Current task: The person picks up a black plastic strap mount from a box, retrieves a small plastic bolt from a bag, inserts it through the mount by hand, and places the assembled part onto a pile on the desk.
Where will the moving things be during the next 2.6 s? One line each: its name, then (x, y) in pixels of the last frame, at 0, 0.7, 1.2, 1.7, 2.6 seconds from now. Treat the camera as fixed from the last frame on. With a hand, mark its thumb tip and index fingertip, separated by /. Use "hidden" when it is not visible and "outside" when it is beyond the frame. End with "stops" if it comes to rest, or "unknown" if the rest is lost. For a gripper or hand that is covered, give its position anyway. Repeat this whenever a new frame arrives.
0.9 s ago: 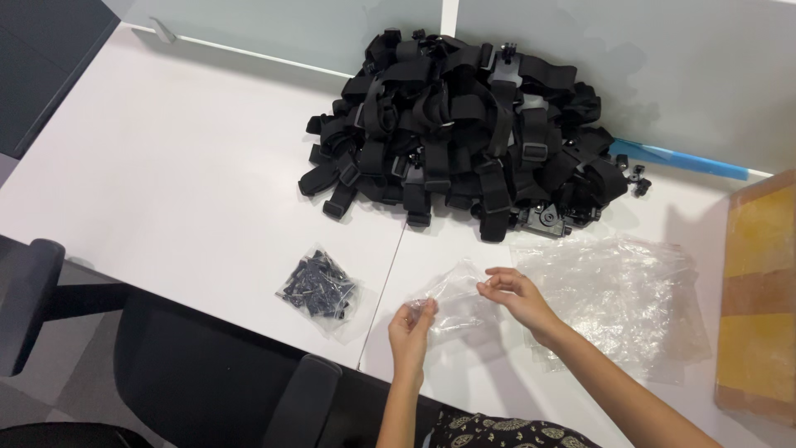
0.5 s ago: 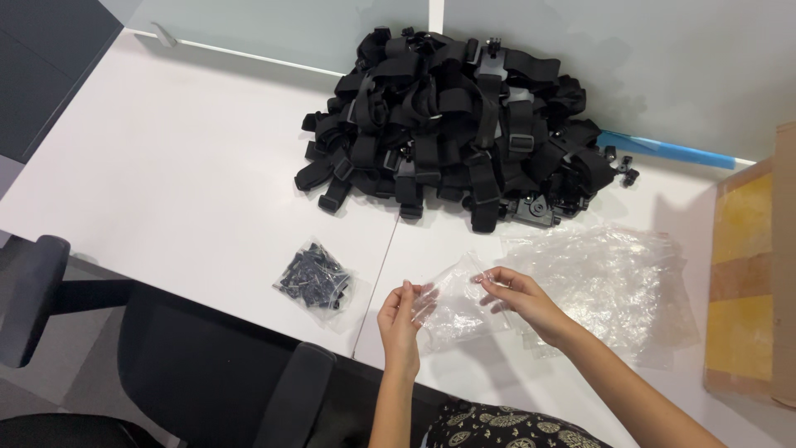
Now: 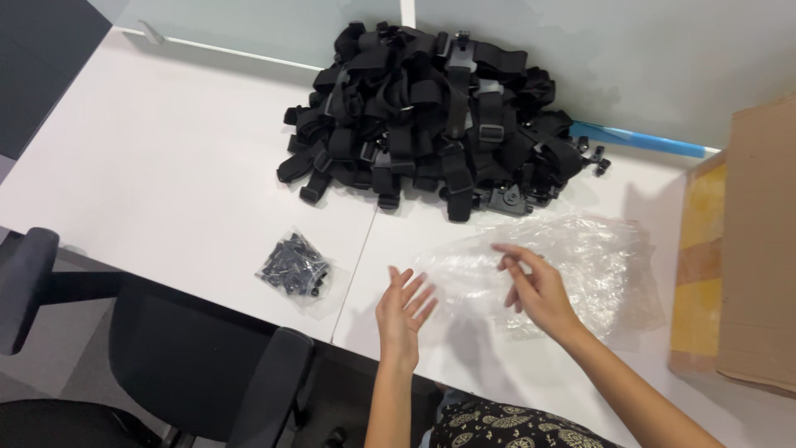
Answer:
clear plastic bag: (463, 279) (529, 277) (542, 283) (548, 296) (550, 334)
left hand: (395, 273)/(412, 275) (488, 286)/(483, 279) (486, 292)/(483, 282) (527, 333)/(515, 290) (528, 296)/(529, 297)
right hand: (507, 265)/(495, 249) (576, 257)/(566, 237) (597, 254)/(589, 234) (588, 282)/(588, 245) (580, 336)/(586, 302)

